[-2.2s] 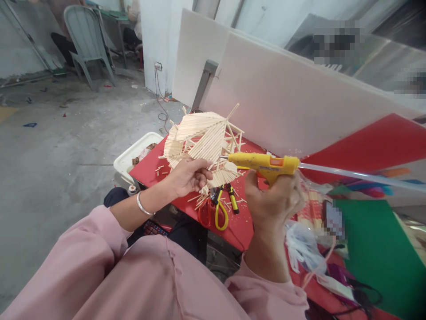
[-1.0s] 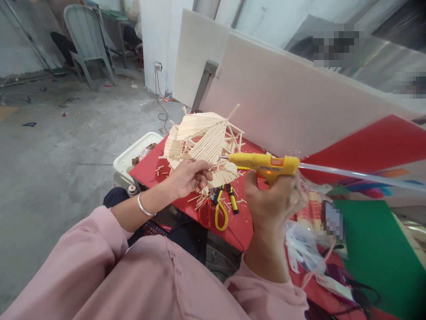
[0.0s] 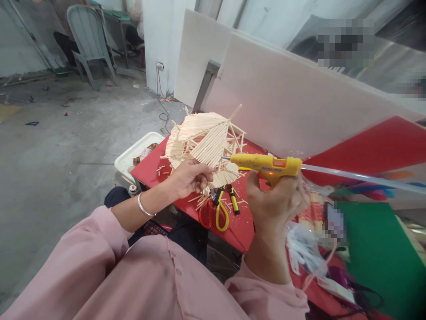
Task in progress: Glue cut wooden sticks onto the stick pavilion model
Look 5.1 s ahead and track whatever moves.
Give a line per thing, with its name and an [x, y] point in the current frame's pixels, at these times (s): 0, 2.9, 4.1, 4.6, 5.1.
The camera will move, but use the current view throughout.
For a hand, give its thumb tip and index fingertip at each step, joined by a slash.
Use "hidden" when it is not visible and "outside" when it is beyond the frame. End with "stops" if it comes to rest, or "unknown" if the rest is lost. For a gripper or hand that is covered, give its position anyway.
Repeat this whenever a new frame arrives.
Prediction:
yellow hot glue gun: [269, 165] [260, 221] stops
left hand: [215, 170]/[211, 178] [180, 181]/[175, 171] [190, 200]/[190, 201] [185, 198]/[187, 201] [199, 208]/[196, 214]
right hand: [254, 173]/[267, 175] [211, 184]/[205, 174] [212, 210]/[211, 202] [208, 210]/[206, 205] [206, 204]/[202, 206]

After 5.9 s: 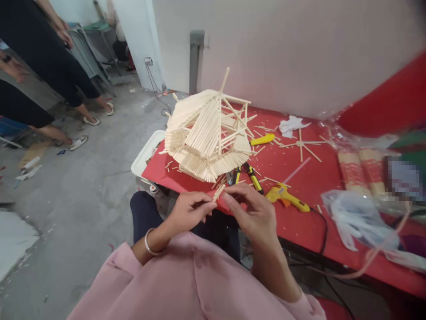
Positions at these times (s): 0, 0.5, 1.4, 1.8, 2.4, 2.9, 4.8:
short cut wooden stick: [218, 193] [186, 134] [191, 133] stops
left hand: [216, 203]/[212, 210] [183, 146]/[184, 148] [190, 139]/[189, 145] stops
right hand: [225, 194]/[222, 192] [222, 189]/[217, 187] [226, 186]/[221, 183] stops

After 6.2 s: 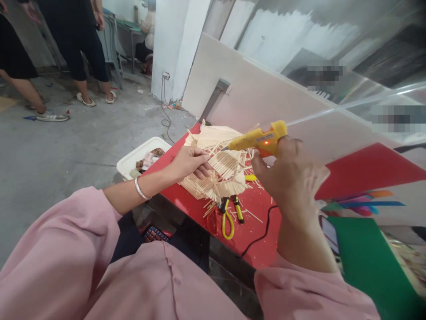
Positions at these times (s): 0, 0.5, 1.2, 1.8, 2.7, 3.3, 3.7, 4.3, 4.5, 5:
yellow hot glue gun: [261, 140] [247, 138] [248, 137] [267, 132] [264, 134] [264, 134] [264, 134] [265, 132] [264, 135] [298, 190]
left hand: [209, 158]/[209, 166] [209, 158]/[209, 166] [209, 158]/[210, 166] [209, 159]/[209, 167] [210, 159]/[209, 166] [212, 161]/[209, 166] [213, 160]/[209, 167] [209, 160]/[209, 167] [212, 158]/[207, 167] [201, 199]/[195, 209]
right hand: [256, 152]/[272, 144] [252, 150]/[261, 141] [254, 148]/[265, 140] [268, 146]/[276, 135] [263, 147]/[281, 137] [265, 147]/[280, 135] [265, 147]/[280, 135] [263, 146]/[280, 134] [262, 147]/[281, 136] [292, 204]/[301, 193]

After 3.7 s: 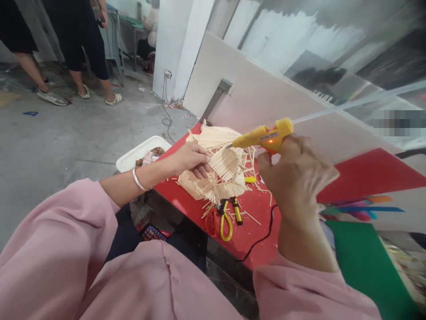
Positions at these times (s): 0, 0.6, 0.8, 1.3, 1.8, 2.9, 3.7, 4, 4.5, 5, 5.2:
yellow hot glue gun: [266, 136] [267, 134] [266, 137] [297, 193] [257, 220] [261, 222] stops
scissors with red and yellow handles: [220, 220] [220, 220] [220, 220] [220, 220] [220, 220] [224, 213] [232, 191] [236, 196] stops
black and yellow pliers: [234, 207] [234, 207] [234, 207] [234, 207] [234, 207] [234, 207] [243, 186] [244, 195] stops
left hand: [213, 161]/[209, 167] [210, 161]/[209, 168] [212, 159]/[207, 168] [201, 199]/[194, 209] [200, 212]/[199, 213] [198, 212]/[197, 211] [198, 212]/[197, 211] [197, 212]/[196, 212] [197, 209]/[197, 210] [202, 210]/[203, 213] [204, 210]/[203, 215]
right hand: [266, 150]/[282, 137] [265, 148]/[282, 136] [263, 149]/[282, 138] [291, 206]/[301, 196] [264, 226]/[262, 218] [230, 222]/[230, 211] [236, 195]/[235, 186] [221, 212]/[218, 209] [225, 218]/[221, 215] [222, 209]/[221, 207] [220, 208]/[219, 207]

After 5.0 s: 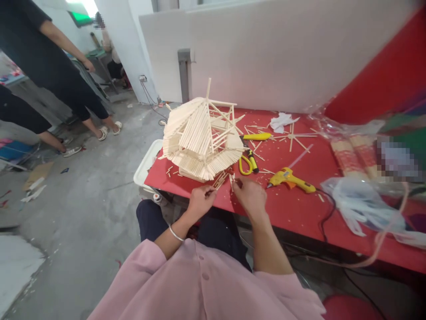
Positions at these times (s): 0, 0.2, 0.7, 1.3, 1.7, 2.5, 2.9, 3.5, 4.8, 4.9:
short cut wooden stick: hidden hidden hidden hidden hidden [214, 187] [213, 185] [216, 184] [287, 178] [298, 180]
left hand: [215, 192]/[218, 195] [215, 192]/[217, 197] [211, 195]/[214, 197] [222, 196]/[225, 198] [209, 192]/[213, 192] [211, 192]/[214, 192] [209, 193]/[213, 193] [218, 190]/[220, 192] [289, 181]/[278, 180] [299, 182]/[285, 180]
right hand: [236, 183]/[236, 181] [234, 183]/[234, 182] [244, 184]/[244, 184] [250, 185]/[248, 185] [233, 182]/[230, 182] [220, 184]/[220, 184] [222, 183]/[222, 183] [219, 185]/[219, 189] [290, 194]/[300, 176] [300, 191]/[313, 174]

